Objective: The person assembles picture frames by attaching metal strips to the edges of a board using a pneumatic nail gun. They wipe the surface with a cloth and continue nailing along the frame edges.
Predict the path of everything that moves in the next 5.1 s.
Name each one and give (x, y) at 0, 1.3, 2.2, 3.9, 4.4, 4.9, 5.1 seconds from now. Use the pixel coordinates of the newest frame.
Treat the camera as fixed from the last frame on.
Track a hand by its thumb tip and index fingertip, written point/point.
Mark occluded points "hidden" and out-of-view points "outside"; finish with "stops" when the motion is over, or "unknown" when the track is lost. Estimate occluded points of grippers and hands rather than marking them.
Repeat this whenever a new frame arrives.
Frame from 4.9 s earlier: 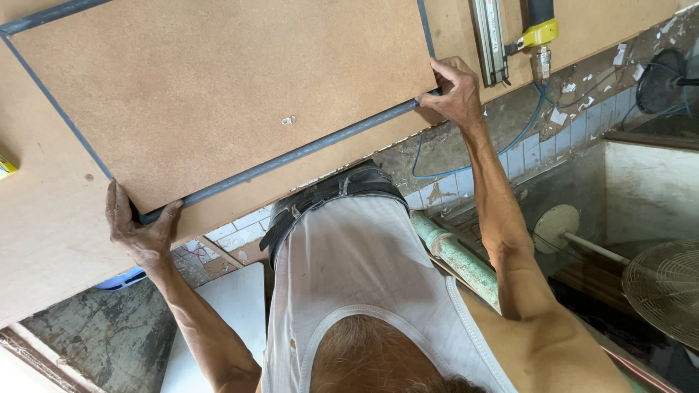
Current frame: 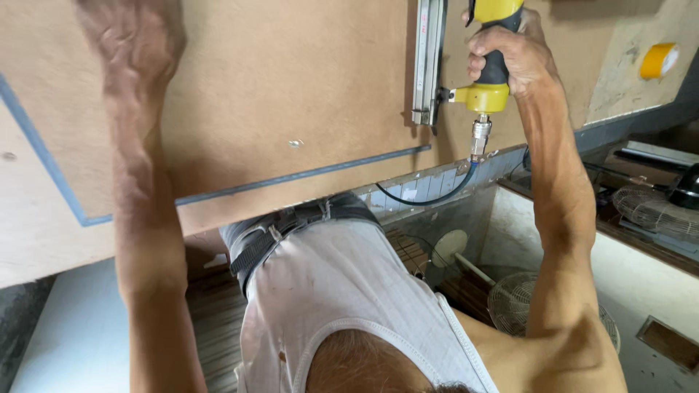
yellow pneumatic nail gun: (494, 27) outside (439, 66) (405, 75) (403, 93) (394, 106) (371, 127)
gray picture frame with brown backing board: (235, 66) (161, 65) (182, 77) (205, 126) stops
strip of silver nails: hidden hidden hidden hidden hidden (49, 51) (107, 84)
left hand: (172, 13)/outside outside (127, 7)/(118, 3) unknown
right hand: (480, 45)/(470, 21) (369, 45)/(363, 12) (417, 109)/(407, 70) (386, 98)/(381, 56) (382, 116)/(380, 74) (372, 131)/(368, 91) (352, 150)/(348, 111)

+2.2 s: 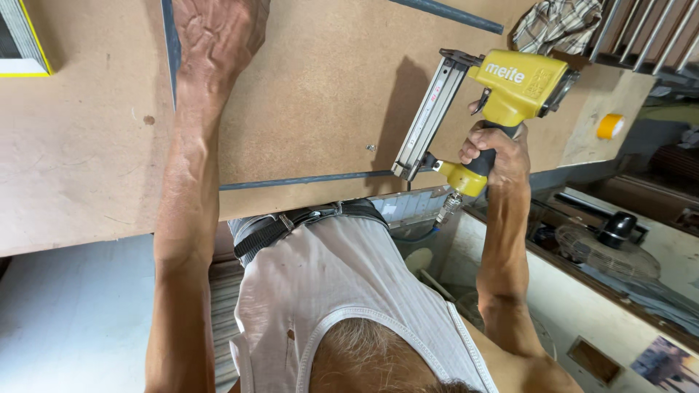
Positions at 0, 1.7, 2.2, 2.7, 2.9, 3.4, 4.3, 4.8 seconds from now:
yellow pneumatic nail gun: (505, 109) (467, 109) (462, 123) (451, 131) (429, 145) (410, 152) (411, 156) (424, 152)
gray picture frame with brown backing board: (322, 82) (353, 125) stops
strip of silver nails: hidden hidden hidden (230, 41) (249, 74) (346, 124) (361, 123) (365, 122)
right hand: (481, 138)/(476, 106) (447, 124)/(449, 91) (441, 137)/(445, 105) (429, 148)/(430, 116) (410, 161)/(411, 129) (390, 169)/(387, 139) (395, 177)/(388, 148) (412, 175)/(401, 138)

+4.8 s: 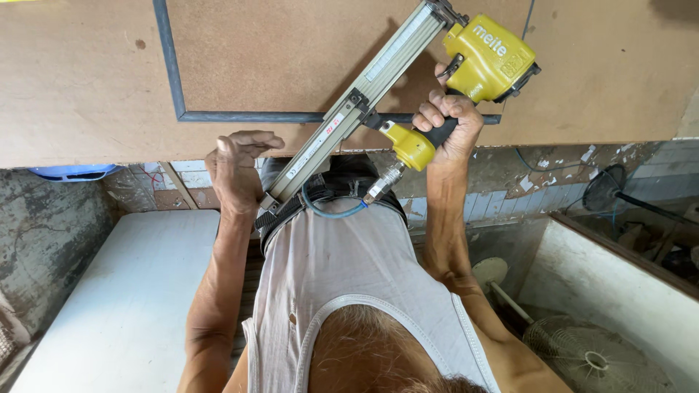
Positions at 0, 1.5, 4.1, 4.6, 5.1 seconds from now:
yellow pneumatic nail gun: (470, 79) (620, 96) outside outside outside
gray picture frame with brown backing board: (339, 27) (318, 31) hidden hidden hidden
left hand: (214, 144)/(260, 143) outside unknown
right hand: (453, 108)/(441, 67) (578, 126)/(582, 90) (479, 27)/outside outside outside

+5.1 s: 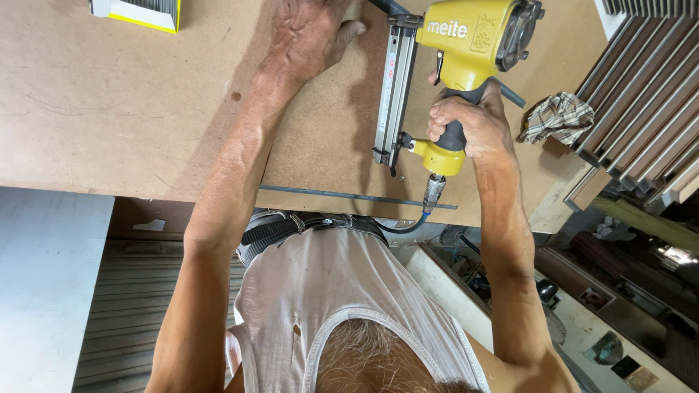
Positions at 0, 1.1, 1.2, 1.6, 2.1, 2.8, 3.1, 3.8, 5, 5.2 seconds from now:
yellow pneumatic nail gun: (462, 72) (490, 99) (477, 102) (465, 124) (467, 130) (482, 126) (469, 126) (459, 129) (452, 72) (451, 71)
right hand: (437, 111)/(435, 83) (464, 133)/(456, 87) (455, 129)/(451, 86) (446, 148)/(445, 106) (452, 155)/(444, 117) (463, 149)/(458, 110) (453, 153)/(445, 112) (445, 153)/(436, 117) (429, 109)/(423, 78) (429, 108)/(426, 77)

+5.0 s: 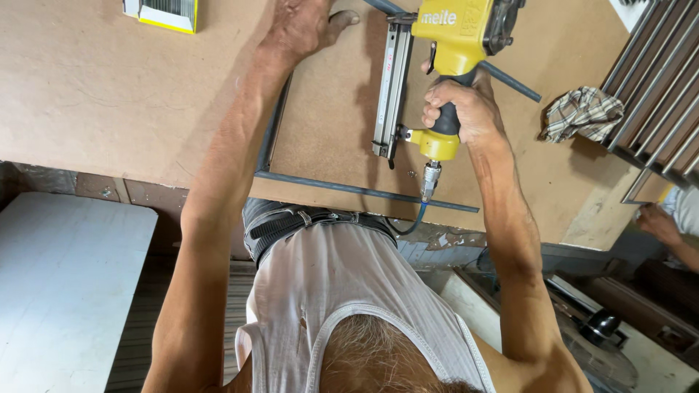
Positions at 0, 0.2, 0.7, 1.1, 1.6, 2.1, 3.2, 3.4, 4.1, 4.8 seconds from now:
yellow pneumatic nail gun: (455, 59) (454, 59) (457, 57) (463, 71) (417, 43) (416, 35) (384, 133) (403, 173) (387, 197) (435, 233)
gray picture frame with brown backing board: hidden hidden hidden hidden (401, 82) (403, 77) (398, 76) (400, 97) (398, 103) (392, 148)
right hand: (435, 97)/(428, 69) (435, 96)/(431, 68) (436, 95)/(429, 68) (445, 109)/(437, 79) (412, 87)/(395, 55) (410, 81)/(395, 53) (382, 170)/(371, 140) (396, 204)/(386, 174) (377, 222)/(370, 196) (418, 253)/(418, 230)

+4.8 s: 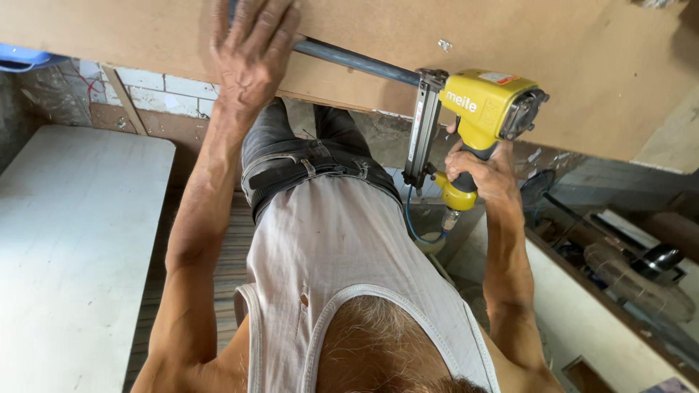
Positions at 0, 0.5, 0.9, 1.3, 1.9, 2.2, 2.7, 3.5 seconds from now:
yellow pneumatic nail gun: (477, 131) (478, 136) (520, 146) (535, 153) (529, 148) (453, 106) (416, 78) (525, 110)
gray picture frame with brown backing board: (421, 22) (388, 41) (392, 43) (367, 46) (383, 47) (435, 16) outside (450, 12)
left hand: (297, 36)/(300, 10) (334, 59)/(345, 35) (259, 43)/(256, 1) (267, 41)/outside (275, 45)/(266, 0) (285, 33)/(276, 20) (298, 9)/outside (315, 39)/outside
right hand: (453, 158)/(453, 130) (453, 164)/(452, 137) (490, 169)/(492, 145) (503, 176)/(508, 153) (496, 177)/(499, 148) (438, 139)/(435, 105) (416, 114)/(408, 76) (496, 137)/(499, 107)

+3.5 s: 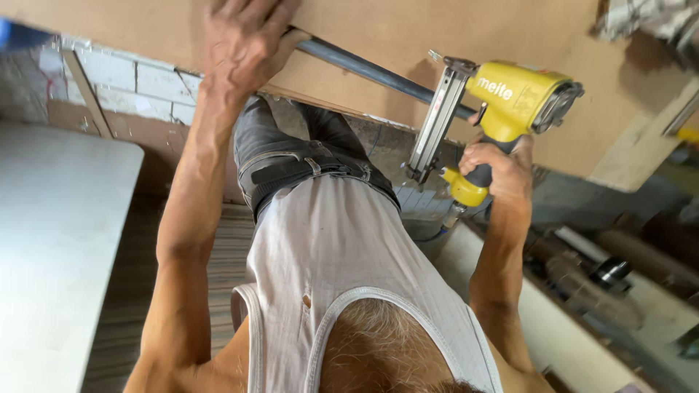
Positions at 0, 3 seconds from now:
yellow pneumatic nail gun: (500, 122) (621, 123)
left hand: (300, 42)/(296, 1) (483, 69)/(491, 51)

